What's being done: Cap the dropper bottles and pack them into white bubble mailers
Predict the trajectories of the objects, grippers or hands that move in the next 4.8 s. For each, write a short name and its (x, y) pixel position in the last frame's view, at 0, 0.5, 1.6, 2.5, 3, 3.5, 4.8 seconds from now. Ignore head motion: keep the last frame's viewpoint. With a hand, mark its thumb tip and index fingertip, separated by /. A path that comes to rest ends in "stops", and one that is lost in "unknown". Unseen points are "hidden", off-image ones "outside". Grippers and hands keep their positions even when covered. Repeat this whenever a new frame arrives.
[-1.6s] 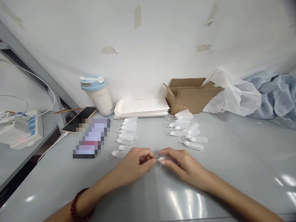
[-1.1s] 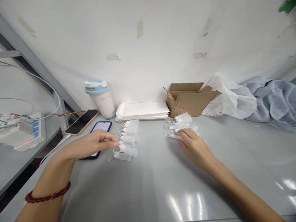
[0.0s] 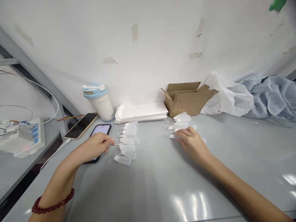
small translucent dropper bottle: (177, 136) (165, 147) (165, 153) (163, 155) (166, 156) (166, 154) (166, 160)
left hand: (117, 141)/(107, 150) (148, 153)/(150, 146) (150, 147)/(148, 159) (151, 146)/(149, 159) (155, 150)/(152, 164) (153, 148)/(154, 158) (154, 160)/(153, 167)
right hand: (178, 137)/(174, 137) (168, 146)/(163, 148) (167, 150)/(162, 152) (165, 152)/(161, 154) (164, 155)/(168, 156) (163, 155)/(167, 156) (162, 161)/(164, 160)

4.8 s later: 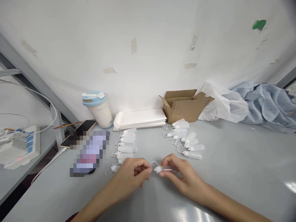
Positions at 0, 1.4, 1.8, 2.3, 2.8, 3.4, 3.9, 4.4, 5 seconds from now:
small translucent dropper bottle: (165, 170) (123, 165) stops
small translucent dropper bottle: (193, 155) (192, 154) (176, 163) (169, 170) (169, 175) (168, 174) (170, 172) (169, 171) (168, 176)
left hand: (153, 170)/(152, 178) (118, 142)/(119, 147) (155, 173)/(158, 166) (155, 169)/(157, 170) (157, 171)/(159, 178) (159, 174)/(158, 182) (157, 169)/(157, 178) (158, 166)/(157, 176) (160, 172)/(157, 181)
right hand: (161, 171)/(163, 170) (189, 153)/(192, 157) (173, 164)/(173, 165) (165, 174)/(164, 171) (164, 179)/(164, 176) (165, 178)/(164, 175) (165, 176)/(165, 173) (165, 176)/(165, 173) (164, 178)/(162, 180)

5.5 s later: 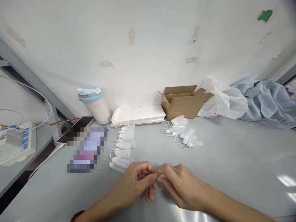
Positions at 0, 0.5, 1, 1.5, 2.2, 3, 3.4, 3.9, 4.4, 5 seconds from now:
small translucent dropper bottle: (164, 178) (165, 165) (145, 147) (123, 145) stops
small translucent dropper bottle: (189, 134) (189, 134) (189, 134) (189, 134) (191, 140) (169, 169) (171, 166) (168, 166) (168, 168) (169, 172)
small translucent dropper bottle: (196, 144) (196, 144) (196, 144) (196, 144) (200, 157) (205, 163) stops
left hand: (160, 173)/(157, 182) (153, 166)/(156, 167) (132, 148)/(131, 152) (109, 131)/(108, 133) (132, 148)/(132, 151) (155, 171)/(157, 174) (148, 160)/(149, 168) (150, 165)/(154, 169) (151, 168)/(155, 172) (153, 173)/(158, 179)
right hand: (161, 179)/(158, 180) (161, 168)/(160, 161) (169, 155)/(168, 148) (186, 136)/(183, 136) (188, 140)/(183, 141) (156, 170)/(156, 172) (159, 170)/(160, 168) (159, 168)/(161, 167) (159, 171)/(159, 171) (158, 177)/(160, 177)

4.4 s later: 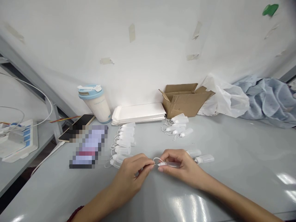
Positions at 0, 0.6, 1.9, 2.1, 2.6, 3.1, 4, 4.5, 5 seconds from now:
small translucent dropper bottle: (168, 165) (169, 169) (125, 127) (126, 127) (128, 125) stops
small translucent dropper bottle: (194, 154) (194, 154) (194, 154) (194, 154) (190, 152) (176, 146) (165, 161) stops
left hand: (151, 165)/(156, 169) (154, 170)/(158, 176) (115, 129)/(113, 133) (117, 128)/(116, 131) (118, 125)/(119, 127) (126, 136)/(127, 131) (152, 161)/(157, 166) (152, 159)/(157, 167) (152, 161)/(156, 170)
right hand: (159, 168)/(160, 168) (158, 174)/(160, 173) (183, 146)/(182, 144) (185, 149)/(183, 146) (190, 154)/(185, 153) (175, 147)/(171, 148) (163, 163)/(155, 163) stops

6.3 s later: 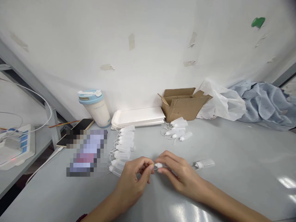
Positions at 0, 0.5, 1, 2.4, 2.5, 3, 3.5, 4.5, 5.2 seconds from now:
small translucent dropper bottle: (163, 166) (166, 164) (166, 170) (129, 130) stops
small translucent dropper bottle: (186, 136) (186, 136) (186, 136) (187, 137) (187, 137) (192, 139) (172, 162) (169, 173) (169, 173)
left hand: (154, 165)/(155, 174) (154, 165)/(156, 171) (156, 168)/(157, 181) (116, 133)/(117, 132) (116, 134)/(118, 133) (126, 143)/(130, 140) (154, 169)/(157, 167) (157, 168)/(159, 180) (156, 170)/(159, 180)
right hand: (161, 169)/(153, 166) (163, 167)/(155, 164) (163, 172)/(157, 174) (186, 139)/(179, 138) (185, 140)/(178, 137) (189, 141)/(184, 141) (167, 164)/(164, 164) (164, 177)/(160, 174) (165, 175)/(160, 173)

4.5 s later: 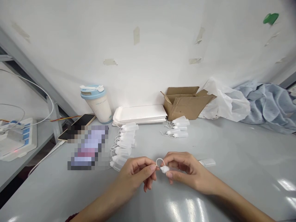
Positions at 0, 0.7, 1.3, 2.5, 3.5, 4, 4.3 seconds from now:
small translucent dropper bottle: (207, 163) (207, 163) (207, 163) (207, 163) (204, 163) (196, 153) (175, 165)
small translucent dropper bottle: (170, 171) (170, 171) (167, 172) (167, 164) (129, 132) (130, 127) (130, 127)
left hand: (159, 165)/(160, 177) (157, 168)/(159, 177) (157, 172)/(158, 181) (154, 163)/(155, 170) (120, 131)/(120, 133) (118, 130)/(115, 127) (144, 153)/(145, 149)
right hand: (165, 174)/(161, 171) (166, 173)/(161, 170) (165, 175)/(157, 175) (166, 166)/(159, 162) (202, 169)/(194, 158) (189, 155)/(190, 157) (167, 164)/(171, 168)

